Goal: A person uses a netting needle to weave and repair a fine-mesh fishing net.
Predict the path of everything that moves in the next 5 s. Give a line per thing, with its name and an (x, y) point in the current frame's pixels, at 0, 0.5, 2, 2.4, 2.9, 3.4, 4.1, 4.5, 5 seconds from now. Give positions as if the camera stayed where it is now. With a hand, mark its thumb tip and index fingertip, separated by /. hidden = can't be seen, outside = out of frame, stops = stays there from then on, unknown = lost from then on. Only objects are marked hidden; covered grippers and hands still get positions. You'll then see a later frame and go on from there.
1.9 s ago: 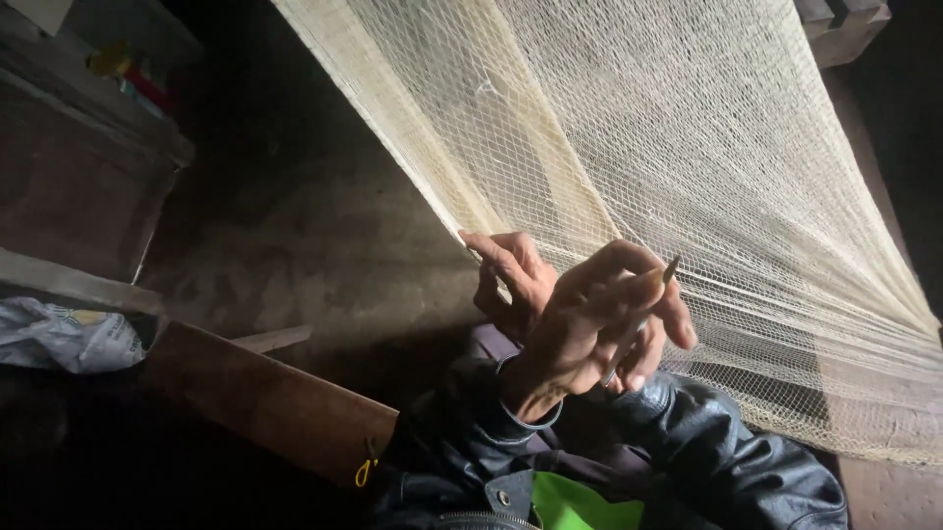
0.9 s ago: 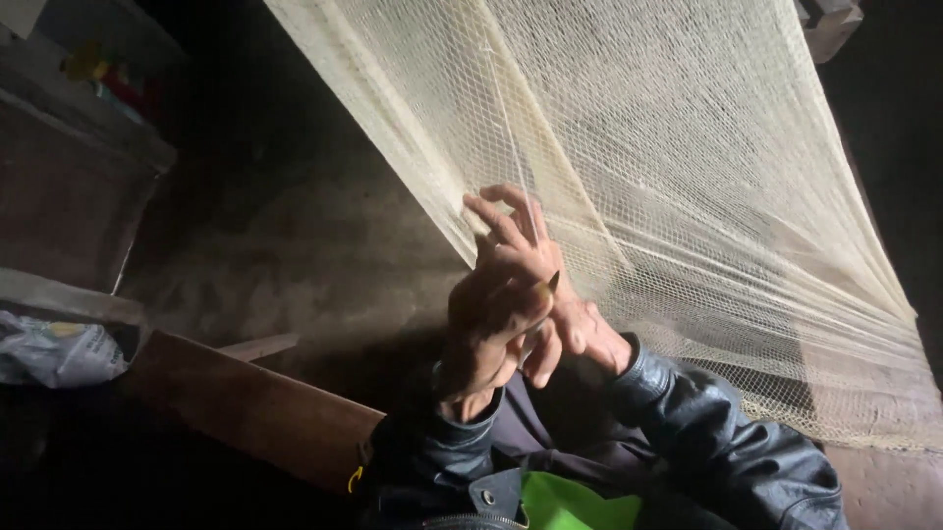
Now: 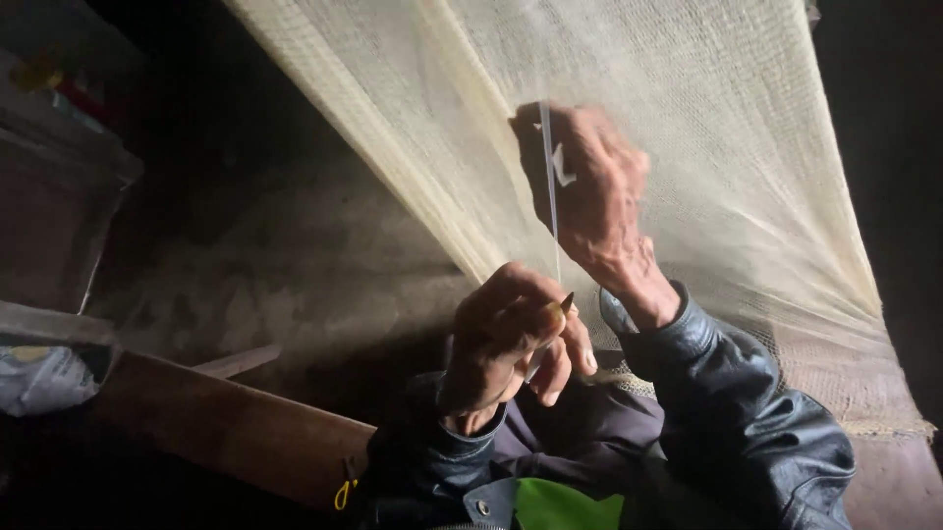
cream fine-mesh fishing net: (634, 162) (618, 147) (582, 157) (593, 151) (588, 153) (588, 155) (588, 153) (589, 154) (583, 161)
pointed netting needle: (548, 336) (545, 339) (440, 348) (443, 342) (432, 344) (529, 393) (587, 368) (434, 264) (583, 361)
thin white thread: (551, 184) (573, 153) (474, 187) (493, 201) (481, 250) (545, 206) (566, 144) (516, 150) (570, 184)
left hand: (554, 313)/(565, 307) (545, 323)/(557, 315) (454, 340)/(471, 332) (458, 338)/(473, 331) (446, 342)/(464, 336) (545, 395)/(565, 392) (580, 370)/(613, 357) (444, 259)/(476, 258) (587, 339)/(605, 365)
right hand: (521, 131)/(523, 113) (642, 47)/(661, 42) (508, 71)/(517, 49) (616, 31)/(623, 39) (598, 49)/(651, 10) (546, 89)/(561, 39) (545, 77)/(567, 54) (554, 78)/(570, 42) (545, 75)/(562, 45)

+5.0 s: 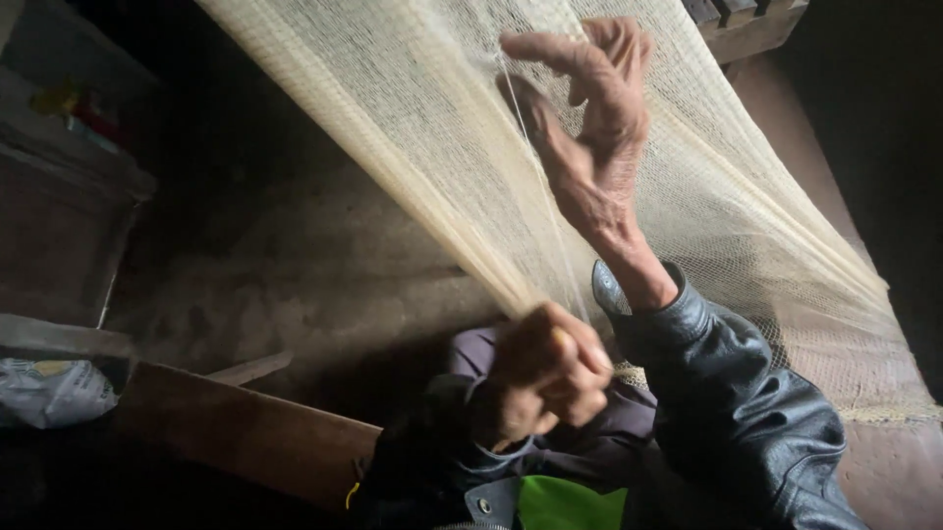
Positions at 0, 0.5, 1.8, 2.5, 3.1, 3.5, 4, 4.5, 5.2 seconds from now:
cream fine-mesh fishing net: (553, 162) (550, 162) (540, 166) (530, 173) (524, 182) (520, 184) (522, 182) (515, 179) (528, 177)
pointed netting needle: (563, 356) (599, 323) (397, 111) (386, 136) (396, 128) (386, 138) (388, 131) (401, 138) hidden
thin white thread: (542, 184) (542, 170) (458, 81) (471, 112) (456, 92) (451, 99) (465, 108) (482, 115) (480, 105)
left hand: (565, 335)/(586, 360) (604, 297)/(632, 317) (438, 89)/(442, 83) (430, 116)/(432, 106) (440, 98)/(439, 95) (438, 104)/(434, 103) (432, 100)/(427, 96) (444, 92)/(449, 98) (508, 165)/(490, 195)
right hand: (510, 81)/(522, 52) (502, 112)/(516, 86) (480, 111)/(475, 90) (496, 103)/(490, 91) (483, 111)/(471, 101) (466, 120)/(469, 108) (495, 98)/(487, 91) (484, 106)/(482, 100) (485, 125)/(482, 113)

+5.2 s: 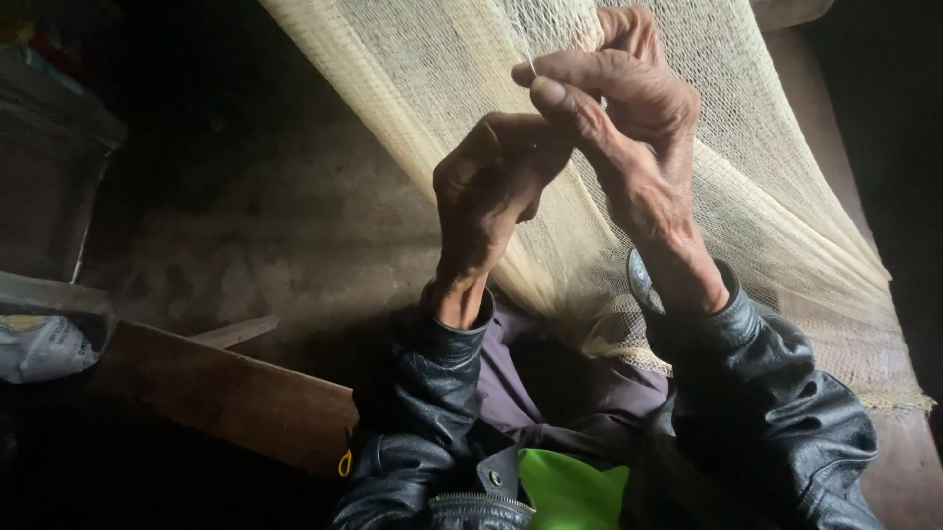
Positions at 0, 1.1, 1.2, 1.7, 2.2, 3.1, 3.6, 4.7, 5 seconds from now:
cream fine-mesh fishing net: (582, 162) (578, 166) (576, 166) (582, 160) (592, 155) (601, 151) (604, 163) (577, 169) (570, 169)
pointed netting needle: hidden (416, 126) (411, 129) (475, 157) (505, 175) (530, 172) hidden (430, 102) (413, 113)
thin white thread: (532, 71) (499, 96) (492, 91) (531, 72) (550, 72) (570, 77) (548, 72) (512, 80) (507, 76)
left hand: (556, 145)/(530, 178) (461, 103)/(464, 88) (459, 99)/(458, 97) (530, 136)/(528, 126) (566, 145)/(557, 149) (594, 161)/(585, 161) (602, 140)/(593, 162) (480, 50)/(474, 51) (461, 72)/(461, 67)
right hand: (539, 96)/(534, 81) (512, 97)/(532, 85) (504, 91)/(542, 74) (506, 49)/(548, 9) (527, 53)/(552, 17) (563, 49)/(564, 25) (564, 67)/(549, 37) (530, 67)/(528, 73) (528, 70)/(529, 61)

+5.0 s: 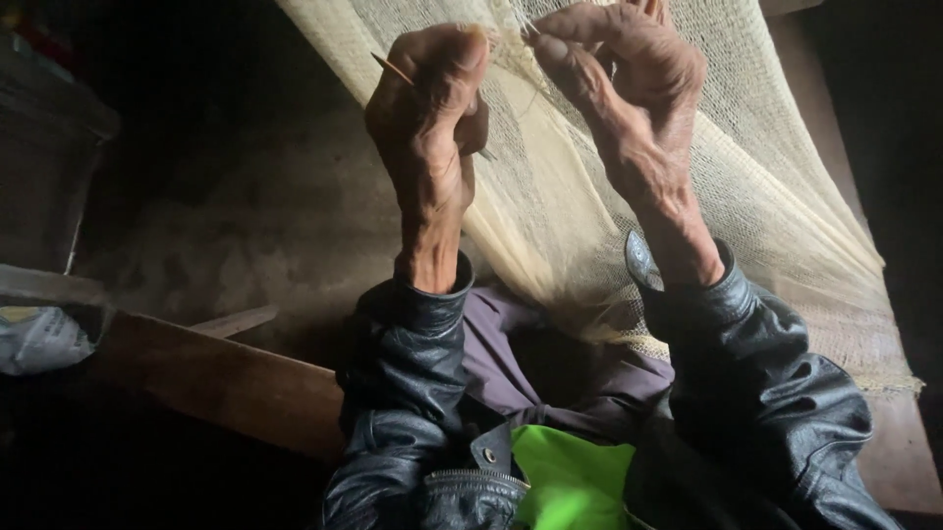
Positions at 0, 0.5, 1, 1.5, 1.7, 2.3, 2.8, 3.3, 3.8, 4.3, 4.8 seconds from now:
cream fine-mesh fishing net: (582, 155) (580, 160) (563, 162) (560, 165) (562, 166) (575, 159) (578, 152) (589, 149) stops
pointed netting needle: (423, 97) (414, 108) (403, 111) (406, 116) (410, 114) (438, 73) (455, 83) (475, 81) (489, 66) stops
thin white thread: (519, 59) (514, 70) (505, 76) (502, 93) (502, 55) (538, 36) (553, 33) (558, 39) (564, 45) stops
left hand: (473, 54)/(471, 50) (459, 60)/(458, 59) (448, 63)/(454, 63) (449, 67)/(457, 67) (454, 66)/(454, 66) (445, 45)/(478, 48) (478, 112)/(481, 49) (516, 72)/(503, 38) (528, 58)/(515, 26) (500, 76)/(515, 41) (527, 62)/(513, 35)
right hand: (541, 52)/(542, 43) (543, 57)/(541, 56) (527, 55)/(530, 46) (539, 62)/(528, 53) (500, 67)/(514, 58) (533, 59)/(544, 51) (553, 66)/(559, 53) (559, 78)/(570, 64) (561, 86)/(569, 70) (565, 79)/(571, 67) (569, 76)/(574, 64)

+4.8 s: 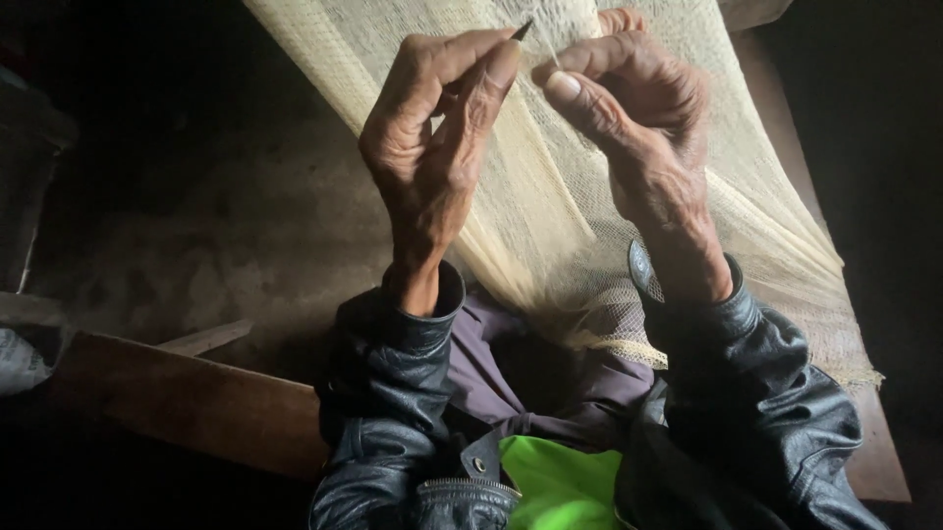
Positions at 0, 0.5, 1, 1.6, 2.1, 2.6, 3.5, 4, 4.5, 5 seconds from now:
cream fine-mesh fishing net: (575, 155) (572, 154) (576, 156) (573, 147) (555, 160) (555, 168) (572, 173) (572, 182) (574, 184) (571, 175)
pointed netting needle: (477, 81) (478, 77) (476, 59) (505, 21) hidden hidden (422, 47) (461, 63) (505, 81) (488, 168)
thin white thread: (554, 56) (543, 63) (535, 65) (526, 71) (492, 66) (454, 61) (529, 86) (516, 86) (517, 70) (513, 60)
left hand: (512, 74)/(499, 48) (497, 79)/(491, 46) (507, 57)/(465, 53) (522, 17)/outside (430, 49)/(440, 15) (405, 343)/(272, 149) (475, 71)/(503, 40) (488, 125)/(482, 57) (522, 112)/(538, 94) (446, 256)/(465, 245)
right hand: (553, 88)/(558, 76) (545, 95)/(547, 88) (540, 104)/(542, 97) (531, 114)/(534, 102) (509, 87)/(518, 84) (517, 109)/(524, 100) (527, 123)/(533, 112) (519, 120)/(519, 104) (533, 99)/(541, 100) (526, 92)/(541, 80)

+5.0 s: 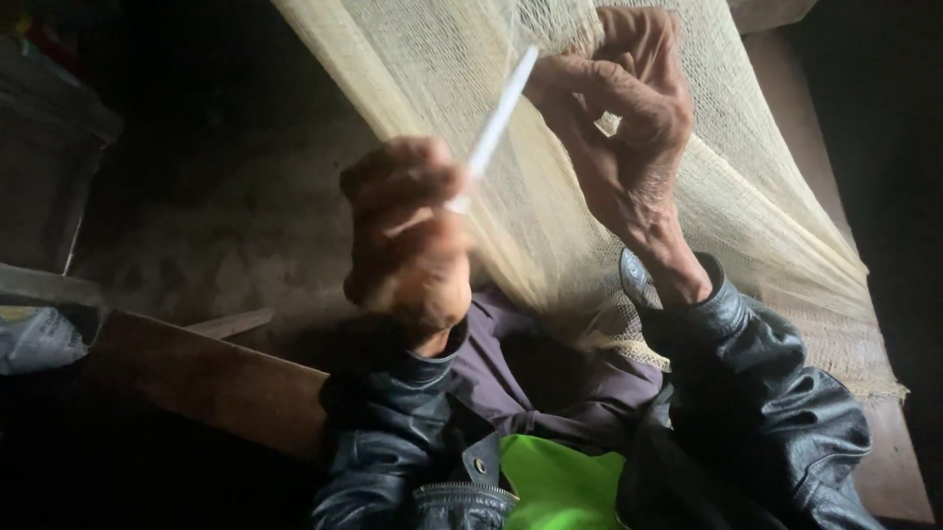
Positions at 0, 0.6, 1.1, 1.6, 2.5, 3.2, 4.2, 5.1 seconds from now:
cream fine-mesh fishing net: (575, 162) (579, 161) (587, 165) (582, 163) (589, 161) (603, 161) (592, 156) (597, 163)
pointed netting needle: (483, 147) (473, 179) (470, 162) (458, 170) (454, 177) (479, 182) (438, 175) (479, 191)
thin white thread: (513, 44) (480, 125) (524, 78) (495, 77) (493, 90) (530, 87) (482, 79) (525, 103)
left hand: (441, 234)/(458, 223) (446, 90)/(458, 93) (515, 105)/(517, 70) (480, 127)/(479, 105) (482, 145)/(482, 137) (524, 148)/(494, 137) (458, 133)/(472, 132) (504, 155)/(515, 157)
right hand: (531, 79)/(545, 66) (531, 108)/(536, 92) (539, 114)/(547, 106) (536, 113)/(542, 115) (542, 73)/outside (566, 82)/(629, 16) (569, 60)/outside (560, 74)/(668, 101)

